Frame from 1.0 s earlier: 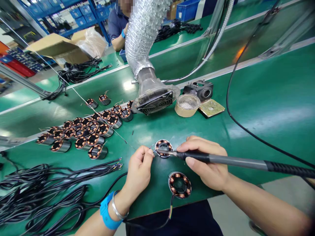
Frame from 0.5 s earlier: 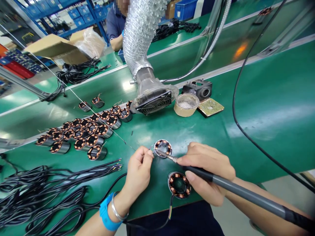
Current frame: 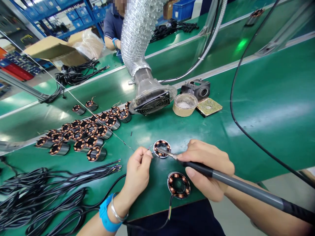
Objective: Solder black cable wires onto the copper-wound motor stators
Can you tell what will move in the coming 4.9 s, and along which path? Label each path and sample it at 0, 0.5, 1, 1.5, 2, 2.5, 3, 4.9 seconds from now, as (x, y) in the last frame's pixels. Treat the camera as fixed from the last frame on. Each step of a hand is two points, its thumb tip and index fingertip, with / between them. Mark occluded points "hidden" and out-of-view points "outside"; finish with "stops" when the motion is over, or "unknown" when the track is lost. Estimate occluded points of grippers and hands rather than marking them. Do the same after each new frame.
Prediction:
soldering iron: (220, 177) (224, 131) (173, 157) (175, 152) (174, 153) (169, 152) (170, 148) (125, 150)
copper-wound motor stator: (162, 149) (162, 149) (154, 151) (156, 148) (156, 148) (156, 148) (156, 148) (113, 151)
copper-wound motor stator: (179, 185) (179, 185) (179, 185) (179, 185) (179, 185) (179, 185) (179, 185) (115, 178)
bunch of black cables: (66, 213) (68, 212) (67, 212) (72, 197) (75, 194) (71, 203) (68, 212) hidden
left hand: (149, 150)/(149, 161) (149, 150)/(150, 160) (147, 147)/(149, 158) (150, 152)/(149, 158) (152, 150)/(152, 157) (152, 151)/(155, 156) (149, 152)/(153, 159) unknown
right hand: (191, 168)/(180, 162) (207, 122)/(207, 109) (160, 151)/(154, 152) (162, 148)/(157, 147) (162, 148)/(156, 147) (158, 148)/(150, 145) (157, 149)/(150, 144) (114, 154)/(102, 158)

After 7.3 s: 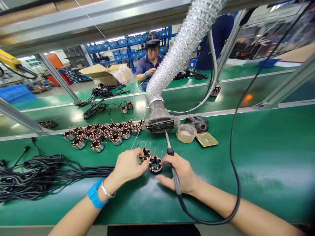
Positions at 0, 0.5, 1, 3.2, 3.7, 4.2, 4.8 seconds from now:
soldering iron: (174, 170) (169, 178) (165, 174) hidden hidden (168, 171) (174, 171)
copper-wound motor stator: (156, 165) (159, 179) (157, 175) hidden hidden (160, 175) (160, 170)
black cable: hidden hidden hidden (78, 172) (54, 187) (53, 195) (89, 176)
left hand: (146, 162)/(144, 162) (143, 170)/(150, 169) (149, 174)/(144, 178) (97, 163)/(97, 165) (71, 183)/(70, 183) (86, 188)/(85, 189) (147, 178)/(143, 179)
right hand: (160, 174)/(163, 161) (164, 189)/(157, 171) (159, 183)/(154, 167) unknown

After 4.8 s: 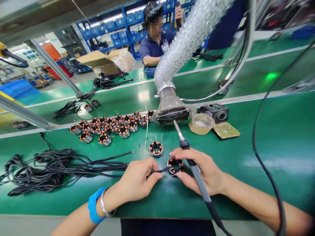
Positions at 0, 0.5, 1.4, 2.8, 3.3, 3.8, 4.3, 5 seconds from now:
soldering iron: (194, 169) (181, 160) (175, 166) (179, 169) (179, 171) (223, 168) (219, 166) (212, 188)
copper-wound motor stator: (175, 166) (174, 159) (168, 163) (168, 162) (171, 164) (175, 163) stops
black cable: (98, 174) (103, 176) (107, 171) (107, 169) (108, 170) (111, 170) (113, 170) (114, 170)
left hand: (159, 174)/(155, 174) (160, 155)/(161, 166) (156, 154)/(158, 163) (159, 161)/(157, 167) (160, 159)/(157, 165) (159, 156)/(156, 163) (159, 157)/(157, 164) (160, 158)/(158, 165)
right hand: (181, 171)/(176, 159) (168, 156)/(167, 150) (163, 161)/(162, 157) (169, 162)/(162, 160) (172, 161)/(164, 159) (198, 161)/(194, 156) (194, 161)/(191, 157) (190, 179)/(184, 170)

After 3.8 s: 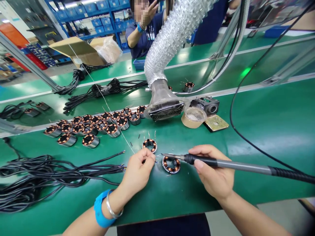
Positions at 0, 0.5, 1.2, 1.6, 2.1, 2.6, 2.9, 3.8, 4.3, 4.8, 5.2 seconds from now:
soldering iron: (221, 164) (217, 162) (214, 190) (221, 187) (221, 185) (182, 175) (183, 175) (225, 179) (229, 172) (228, 186) (228, 190)
black cable: (98, 178) (101, 178) (102, 178) (102, 178) (102, 178) (100, 179) (99, 180) (103, 178) (104, 177) stops
left hand: (153, 155)/(151, 163) (154, 157)/(151, 165) (155, 158)/(153, 166) (155, 158)/(153, 166) (155, 158)/(153, 165) (159, 162)/(157, 171) (158, 157)/(154, 167) (156, 156)/(155, 166) (157, 156)/(156, 165) stops
right hand: (195, 159)/(190, 154) (191, 159)/(188, 154) (189, 179)/(184, 171) (195, 177)/(190, 168) (196, 175)/(192, 165) (170, 161)/(160, 160) (172, 163)/(164, 161) (197, 167)/(193, 151) (200, 165)/(195, 160) (199, 177)/(191, 170) (199, 180)/(191, 173)

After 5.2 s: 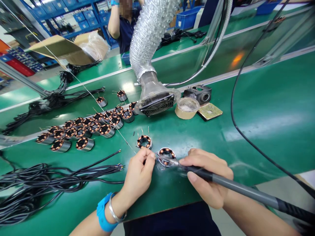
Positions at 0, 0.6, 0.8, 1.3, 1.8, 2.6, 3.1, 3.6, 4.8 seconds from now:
soldering iron: (219, 180) (226, 177) (225, 176) (221, 172) (219, 178) (224, 178) (225, 178) hidden (181, 174)
black cable: (98, 180) (99, 180) (99, 180) (97, 181) (97, 182) (99, 180) (99, 180) (93, 186) (89, 188)
left hand: (153, 153)/(152, 163) (152, 152)/(151, 163) (152, 152)/(151, 162) (152, 153)/(151, 163) (153, 154)/(150, 164) (153, 153)/(150, 163) (153, 153)/(150, 164) (153, 157)/(153, 166) (156, 160)/(155, 171)
right hand: (191, 172)/(182, 166) (198, 170)/(188, 162) (198, 169)/(188, 160) (196, 162)/(195, 148) (192, 171)/(182, 164) (196, 171)/(187, 161) (196, 171)/(187, 159) unknown

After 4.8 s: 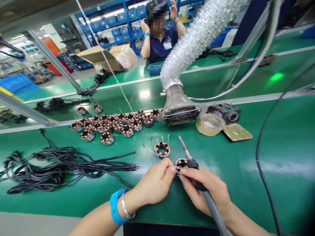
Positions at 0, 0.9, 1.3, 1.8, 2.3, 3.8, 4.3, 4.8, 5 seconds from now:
soldering iron: (203, 187) (202, 187) (205, 185) (266, 214) (256, 209) (258, 221) (264, 197) (244, 168) (208, 178)
black cable: (113, 175) (116, 179) (118, 174) (121, 175) stops
left hand: (176, 167)/(173, 177) (174, 165)/(168, 174) (172, 163)/(168, 173) (172, 163)/(170, 173) (173, 163)/(171, 173) (174, 163)/(171, 174) (174, 163)/(171, 173) (173, 163)/(170, 173) (172, 164)/(168, 169)
right hand: (186, 178)/(183, 173) (187, 177)/(183, 170) (190, 171)/(184, 164) (225, 192)/(216, 181) (215, 187)/(210, 180) (222, 196)/(212, 184) (229, 172)/(226, 162) (221, 153)/(218, 146) (191, 171)/(190, 169)

